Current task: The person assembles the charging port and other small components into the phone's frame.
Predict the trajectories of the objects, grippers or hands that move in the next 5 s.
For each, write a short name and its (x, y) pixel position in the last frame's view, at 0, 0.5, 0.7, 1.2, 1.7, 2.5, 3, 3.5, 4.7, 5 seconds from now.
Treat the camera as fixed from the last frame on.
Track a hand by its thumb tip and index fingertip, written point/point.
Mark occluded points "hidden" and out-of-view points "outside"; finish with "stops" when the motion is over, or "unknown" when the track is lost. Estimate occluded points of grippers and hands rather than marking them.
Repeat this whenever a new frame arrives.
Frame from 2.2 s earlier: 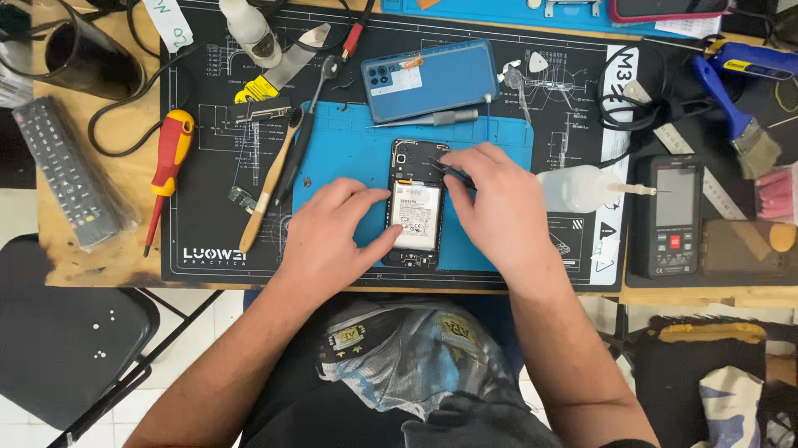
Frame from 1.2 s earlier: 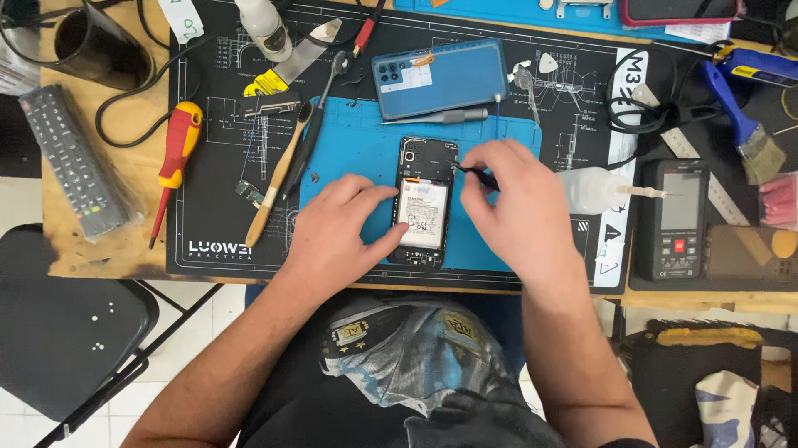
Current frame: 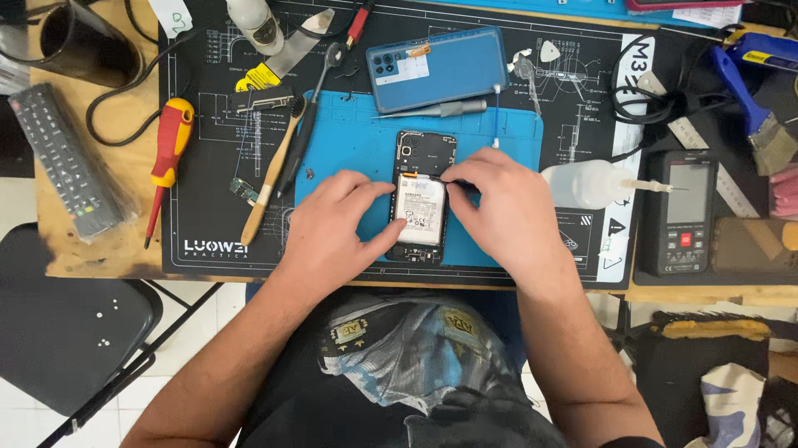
black tweezers: (464, 185) (464, 187) (463, 187) (467, 184) (461, 183) (461, 180) (460, 180) (459, 179) (433, 202) (434, 204)
left hand: (398, 217)/(390, 188) (397, 218)/(390, 188) (397, 218)/(389, 188) (398, 219)/(390, 189) (398, 218)/(390, 189) (395, 217)/(389, 187) (395, 217)/(389, 188) (395, 217)/(389, 186) (379, 204)/(381, 196) (377, 201)/(382, 201)
right hand: (455, 183)/(445, 180) (454, 183)/(445, 181) (453, 182)/(444, 182) (457, 183)/(449, 181) (452, 184)/(443, 179) (454, 182)/(445, 177) (452, 179)/(444, 178) (450, 176)/(441, 174) (418, 197)/(405, 198) (418, 200)/(408, 199)

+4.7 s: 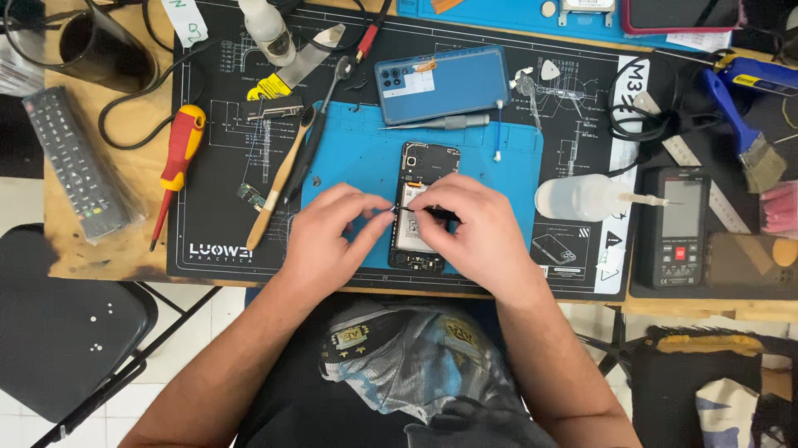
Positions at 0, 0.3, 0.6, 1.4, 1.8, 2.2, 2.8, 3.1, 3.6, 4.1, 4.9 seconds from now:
black tweezers: (438, 213) (439, 214) (472, 201) (470, 198) (471, 197) (470, 194) (470, 197) (473, 196) (482, 192) (476, 194) (468, 184)
left hand: (385, 213)/(387, 205) (382, 210)/(387, 211) (377, 210)/(381, 208) (360, 206)/(377, 223) (356, 199)/(376, 191) (352, 210)/(368, 218) (372, 209)/(361, 229) (375, 206)/(366, 200) (379, 209)/(369, 234) (386, 214)/(384, 204) (414, 270)/(410, 217)
right hand: (423, 207)/(410, 208) (423, 210)/(413, 209) (452, 197)/(445, 192) (453, 192)/(449, 181) (451, 190)/(450, 182) (448, 192)/(450, 183) (448, 192)/(450, 184) (453, 190)/(452, 181) (461, 182)/(464, 178) (455, 184)/(461, 180) (457, 184)/(451, 176)

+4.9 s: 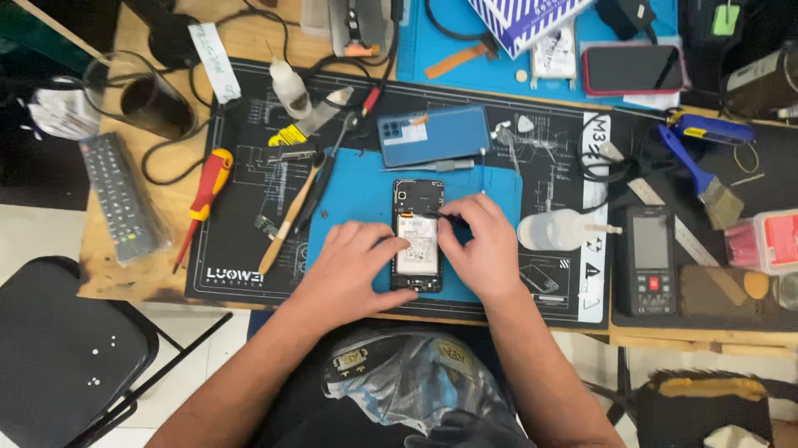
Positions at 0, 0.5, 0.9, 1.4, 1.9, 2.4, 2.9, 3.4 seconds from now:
black tweezers: (456, 218) (457, 218) (458, 217) (436, 248) (424, 257) (424, 248) (444, 225) (432, 244)
left hand: (409, 295)/(405, 247) (407, 296)/(408, 240) (405, 293)/(408, 240) (392, 256)/(391, 235) (389, 258)/(395, 256) (387, 254)/(391, 251) (373, 243)/(355, 206) (381, 244)/(384, 241)
right hand: (447, 218)/(442, 211) (447, 217)/(444, 211) (449, 218)/(447, 209) (422, 247)/(419, 242) (413, 254)/(404, 248) (416, 252)/(415, 242) (457, 220)/(450, 232) (430, 263)/(435, 234)

